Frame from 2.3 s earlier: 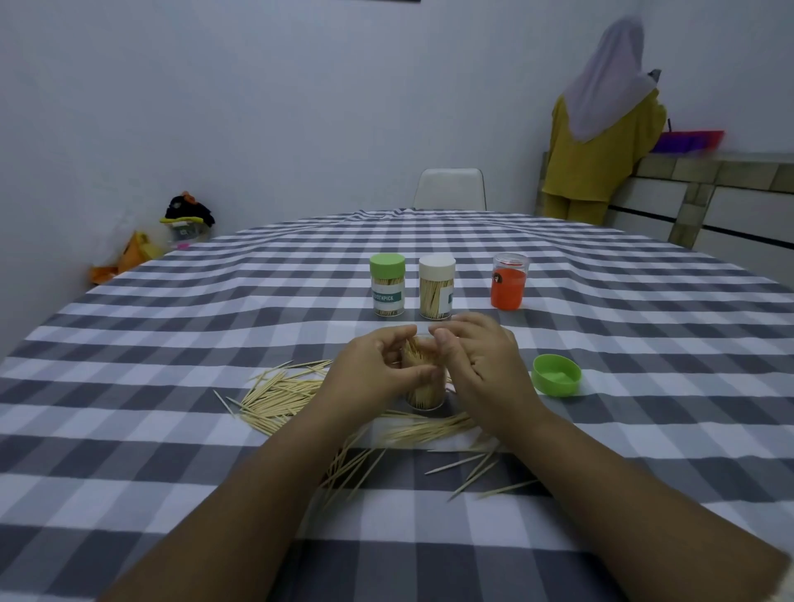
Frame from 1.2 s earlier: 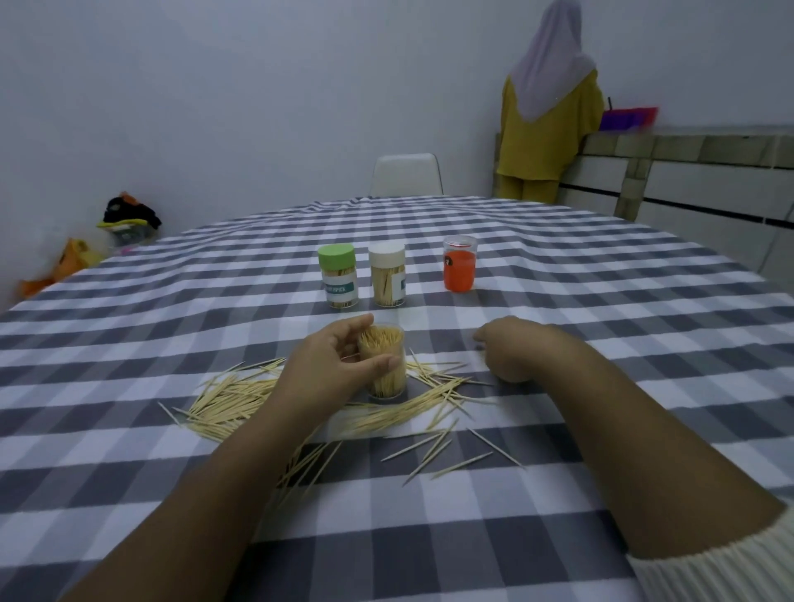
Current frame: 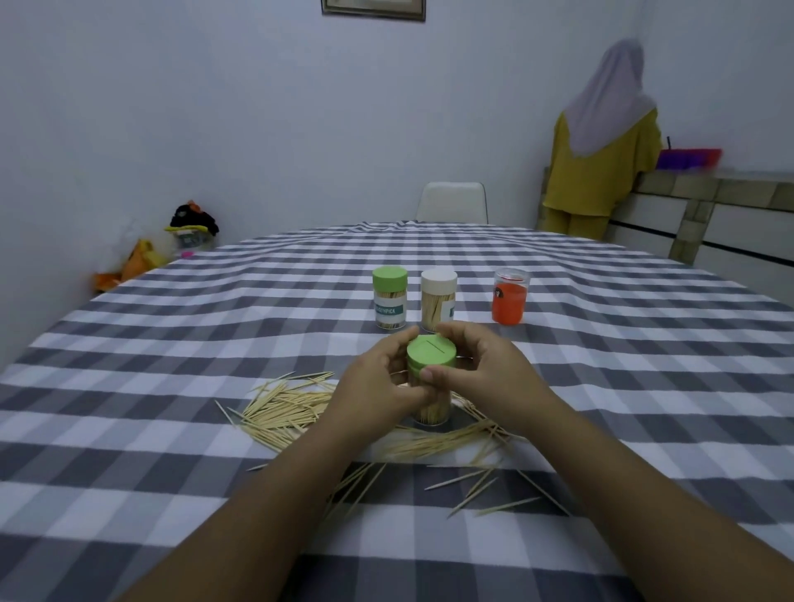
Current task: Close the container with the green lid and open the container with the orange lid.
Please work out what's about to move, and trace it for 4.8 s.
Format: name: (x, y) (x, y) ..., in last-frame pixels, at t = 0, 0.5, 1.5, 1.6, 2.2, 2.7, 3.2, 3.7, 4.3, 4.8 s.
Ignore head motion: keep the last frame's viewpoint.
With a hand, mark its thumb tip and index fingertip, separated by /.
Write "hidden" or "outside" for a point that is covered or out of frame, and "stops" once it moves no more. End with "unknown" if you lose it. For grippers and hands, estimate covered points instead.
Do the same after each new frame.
green lid: (432, 353) (433, 354) (438, 355) (438, 355) (476, 312) (492, 282) (484, 276) stops
clear toothpick jar: (432, 400) (432, 401) (436, 405) (437, 404) (471, 354) (490, 318) (486, 303) (477, 305) stops
orange container: (509, 304) (509, 304) (509, 304) (509, 304) (509, 304) (511, 302) (510, 301) (521, 325) (426, 384) (429, 388)
clear plastic lid: (511, 279) (511, 279) (511, 279) (511, 279) (511, 279) (511, 278) (514, 277) (527, 296) (434, 360) (485, 351)
left hand: (439, 393)/(418, 326) (438, 393)/(421, 329) (451, 401)/(427, 329) (451, 400)/(427, 328) (488, 340)/(459, 288) (503, 299)/(468, 265) (489, 290)/(451, 252) (509, 337)/(479, 291) (451, 408)/(429, 344) (450, 411)/(418, 342)
right hand: (419, 371)/(427, 323) (414, 364)/(434, 322) (417, 368)/(435, 338) (417, 368)/(433, 338) (487, 316)/(484, 303) (500, 300)/(531, 267) (496, 295)/(518, 270) (506, 319)/(531, 283) (410, 373)/(443, 335) (462, 354)/(484, 314)

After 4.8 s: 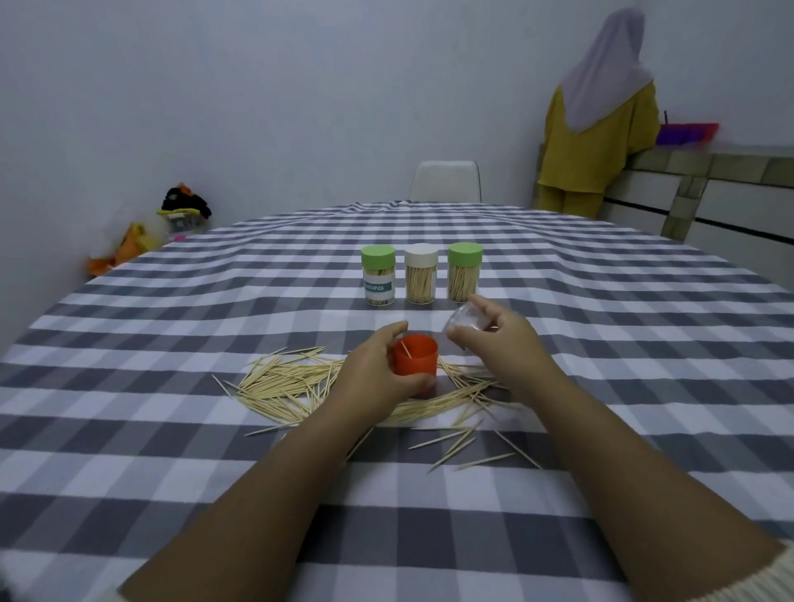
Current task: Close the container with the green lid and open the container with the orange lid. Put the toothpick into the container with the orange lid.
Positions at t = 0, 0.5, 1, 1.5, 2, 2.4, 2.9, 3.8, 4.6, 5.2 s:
orange container: (416, 359) (415, 362) (405, 361) (397, 358) (387, 353) (383, 347) (389, 344) (418, 359) (415, 358) (396, 350)
clear plastic lid: (466, 323) (499, 340) (508, 346) stops
bunch of toothpicks: hidden hidden (442, 377) (440, 380) (433, 383) (427, 383) (445, 333) (430, 331) (424, 351) hidden
left hand: (435, 380)/(405, 317) (430, 382)/(412, 324) (419, 379)/(404, 323) (413, 374)/(396, 320) (405, 368)/(382, 316) (401, 359)/(375, 310) (408, 357)/(380, 305) (436, 380)/(412, 321) (432, 378)/(410, 318) (414, 365)/(390, 310)
right hand: (446, 326)/(468, 289) (483, 342)/(481, 299) (422, 404)/(428, 346) (427, 394)/(428, 366) (445, 392)/(431, 377) (443, 397)/(438, 380) (448, 340)/(437, 350) (435, 301)/(423, 294) (441, 307)/(429, 305) (485, 388)/(471, 396)

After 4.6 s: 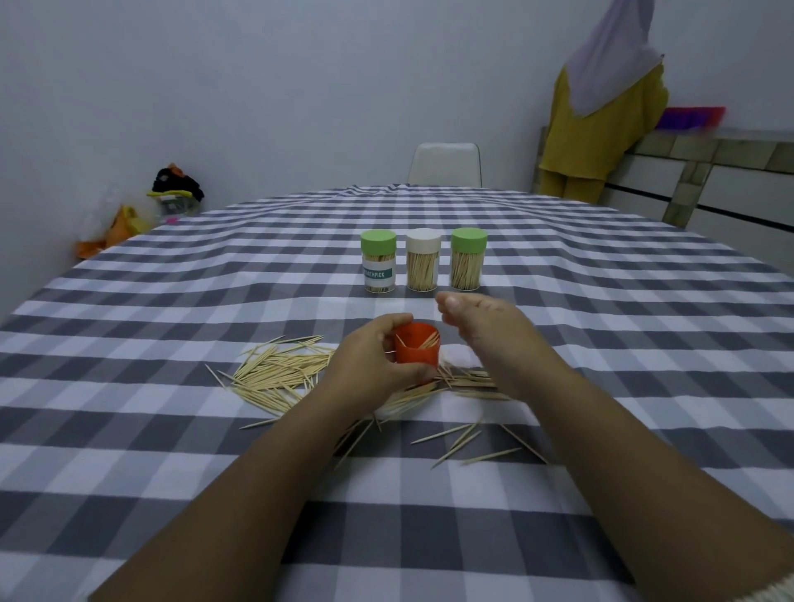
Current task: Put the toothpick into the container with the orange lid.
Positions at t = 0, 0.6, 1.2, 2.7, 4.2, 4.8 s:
orange container: (417, 349) (397, 340) (397, 346) (377, 328) (410, 350) (415, 350)
bunch of toothpicks: (462, 437) (462, 437) (451, 425) (403, 381) (475, 292) (439, 317)
left hand: (435, 369)/(412, 307) (417, 357)/(391, 298) (416, 362)/(390, 303) (397, 339)/(365, 288) (428, 366)/(402, 307) (433, 368)/(408, 309)
right hand: (445, 296)/(432, 293) (489, 380)/(474, 387) (460, 417)/(462, 415) (398, 365)/(387, 359) (475, 281)/(461, 276) (445, 288)/(432, 281)

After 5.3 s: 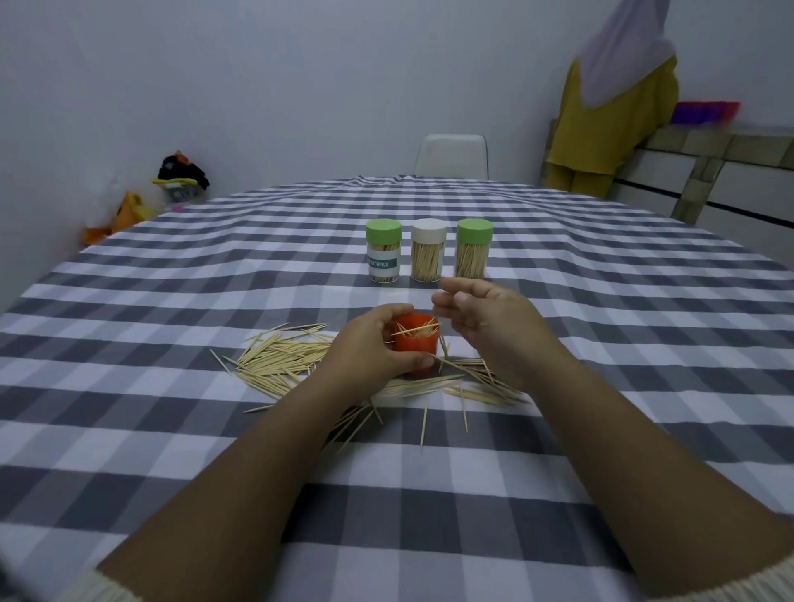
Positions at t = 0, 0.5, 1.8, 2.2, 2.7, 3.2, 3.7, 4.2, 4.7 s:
bunch of toothpicks: (484, 382) (484, 382) (475, 380) (484, 379) (459, 380) (448, 366) (457, 316) (460, 303) (442, 301)
right hand: (457, 296)/(436, 282) (437, 321)/(426, 317) (478, 380)/(477, 382) (495, 373)/(478, 355) (466, 380)/(458, 369) (458, 372)/(451, 360) (460, 310)/(448, 325) (463, 287)/(452, 289) (453, 281)/(437, 283)

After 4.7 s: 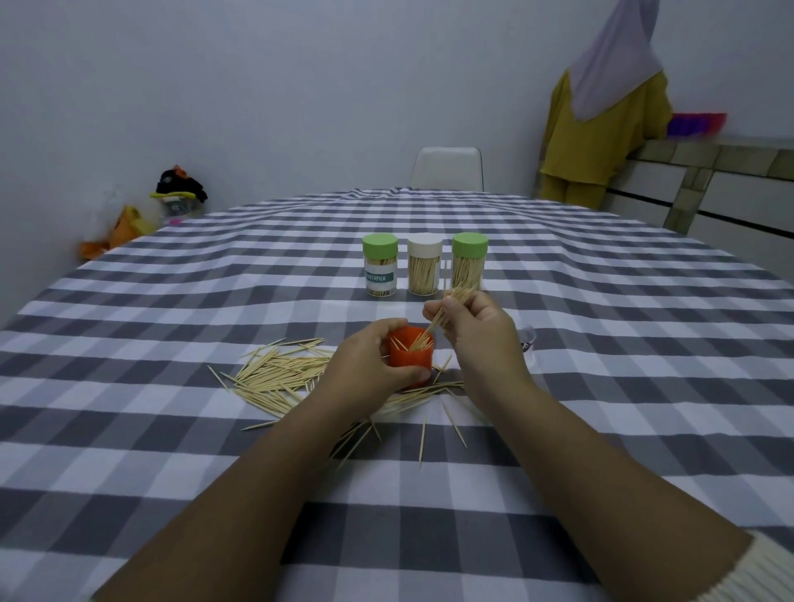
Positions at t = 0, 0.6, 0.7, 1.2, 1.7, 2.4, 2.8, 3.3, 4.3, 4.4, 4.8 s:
orange container: (411, 353) (407, 354) (405, 354) (393, 349) (390, 348) (390, 348) (388, 348) (386, 347) stops
bunch of toothpicks: (438, 318) (414, 341) hidden hidden hidden hidden hidden hidden hidden hidden hidden
bunch of toothpicks: hidden (463, 390) (463, 390) (444, 388) (433, 384) (435, 393) (422, 405) (415, 405) (408, 400) stops
left hand: (430, 370)/(405, 311) (425, 372)/(404, 312) (422, 371)/(401, 312) (409, 364)/(387, 309) (407, 362)/(384, 307) (405, 361)/(382, 308) (404, 361)/(381, 307) (403, 358)/(379, 306) (402, 358)/(378, 306) (402, 357)/(376, 305) (399, 354)/(373, 302)
right hand: (449, 296)/(433, 297) (449, 322)/(438, 306) (458, 365)/(451, 339) (457, 383)/(445, 385) (437, 365)/(423, 364) (450, 407)/(441, 401) (446, 407)/(419, 393) (415, 451)/(420, 430) (405, 421)/(394, 413) (410, 418)/(405, 403) (427, 397)/(387, 370)

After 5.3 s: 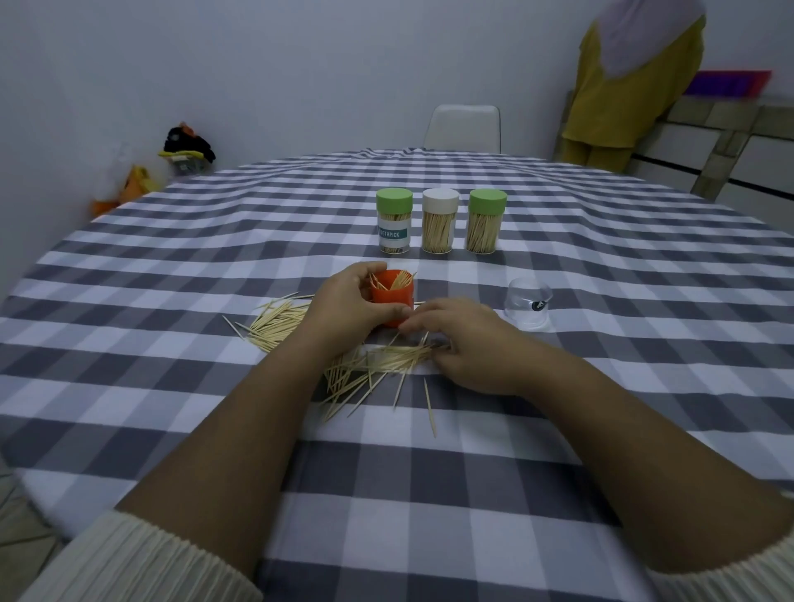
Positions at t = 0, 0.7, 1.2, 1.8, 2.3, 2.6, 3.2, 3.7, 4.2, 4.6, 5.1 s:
orange container: (393, 295) (391, 297) (412, 305) (432, 310) (446, 310) (474, 307) (473, 310) (441, 322) (438, 322) (454, 313) (448, 312)
bunch of toothpicks: (413, 354) (407, 356) (467, 292) (440, 297) (457, 291) hidden hidden hidden hidden hidden hidden
bunch of toothpicks: hidden hidden (367, 381) (367, 381) (367, 381) (369, 382) (374, 383) (394, 371) (395, 364) (401, 324) (393, 310)
left hand: (409, 306)/(383, 254) (409, 307)/(381, 257) (431, 321)/(406, 265) (449, 327)/(429, 269) (416, 308)/(419, 265) (466, 334)/(451, 330) (425, 351)/(435, 355) (381, 365)/(409, 352) (389, 351)/(404, 338) (388, 316)/(407, 307) (381, 311)/(390, 299)
right hand: (427, 348)/(389, 322) (416, 365)/(402, 340) (464, 289)/(450, 297) (442, 263)/(440, 254) (433, 298)/(453, 258) (460, 299)/(483, 258) (458, 302)/(475, 263) (427, 316)/(440, 269) (426, 316)/(438, 269) (440, 301)/(460, 261) (435, 302)/(450, 260)

